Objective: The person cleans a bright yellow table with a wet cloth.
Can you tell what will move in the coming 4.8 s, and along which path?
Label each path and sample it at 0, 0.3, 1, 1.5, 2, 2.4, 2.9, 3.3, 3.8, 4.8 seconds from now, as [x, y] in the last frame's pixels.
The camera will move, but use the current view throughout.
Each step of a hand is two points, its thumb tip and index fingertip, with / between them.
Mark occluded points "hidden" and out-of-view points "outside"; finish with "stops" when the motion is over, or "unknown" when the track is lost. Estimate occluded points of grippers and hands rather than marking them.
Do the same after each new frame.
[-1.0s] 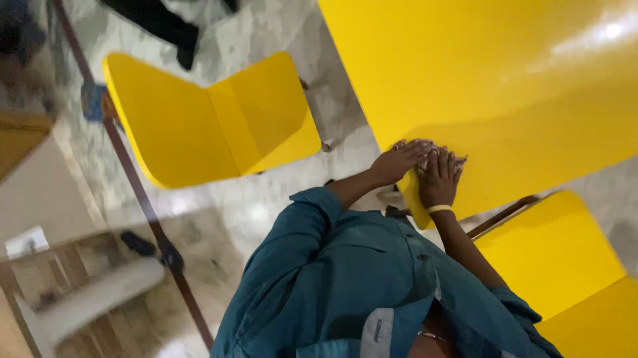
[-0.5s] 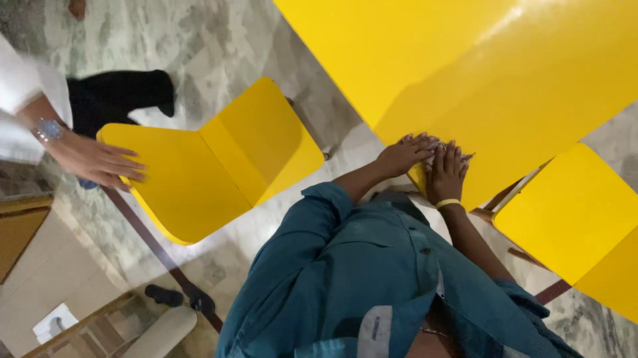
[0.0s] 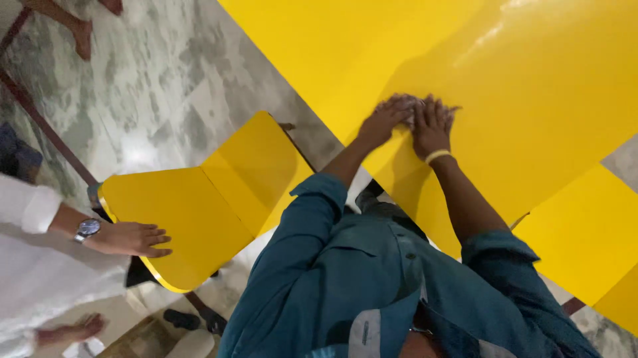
crumpled patterned cleaning cloth: [412, 109] [406, 96] [370, 32] [315, 52] [378, 105] [313, 62] outside [346, 48] outside outside
left hand: [388, 125]/[412, 110] [384, 109]/[404, 92] [346, 48]/[368, 33] [301, 68]/[311, 50] [358, 111]/[375, 101] [290, 76]/[304, 71] outside [326, 45]/[347, 42] outside outside
right hand: [414, 124]/[419, 100] [407, 114]/[411, 89] [369, 52]/[374, 26] [321, 74]/[315, 49] [366, 122]/[380, 104] [314, 84]/[312, 57] outside [330, 61]/[348, 49] [339, 1]/outside outside

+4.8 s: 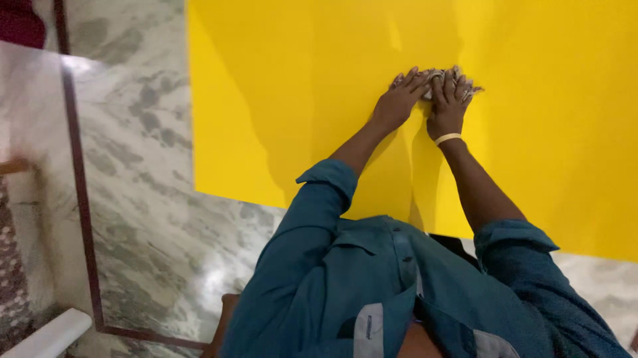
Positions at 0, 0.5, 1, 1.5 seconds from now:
crumpled patterned cleaning cloth: [433, 84] [275, 117] [369, 174] [346, 190]
left hand: [409, 99]/[425, 84] [268, 146]/[270, 123] [352, 190]/[365, 178] [329, 202]/[339, 194]
right hand: [431, 107]/[433, 76] [291, 132]/[273, 117] [376, 194]/[368, 175] [350, 214]/[345, 191]

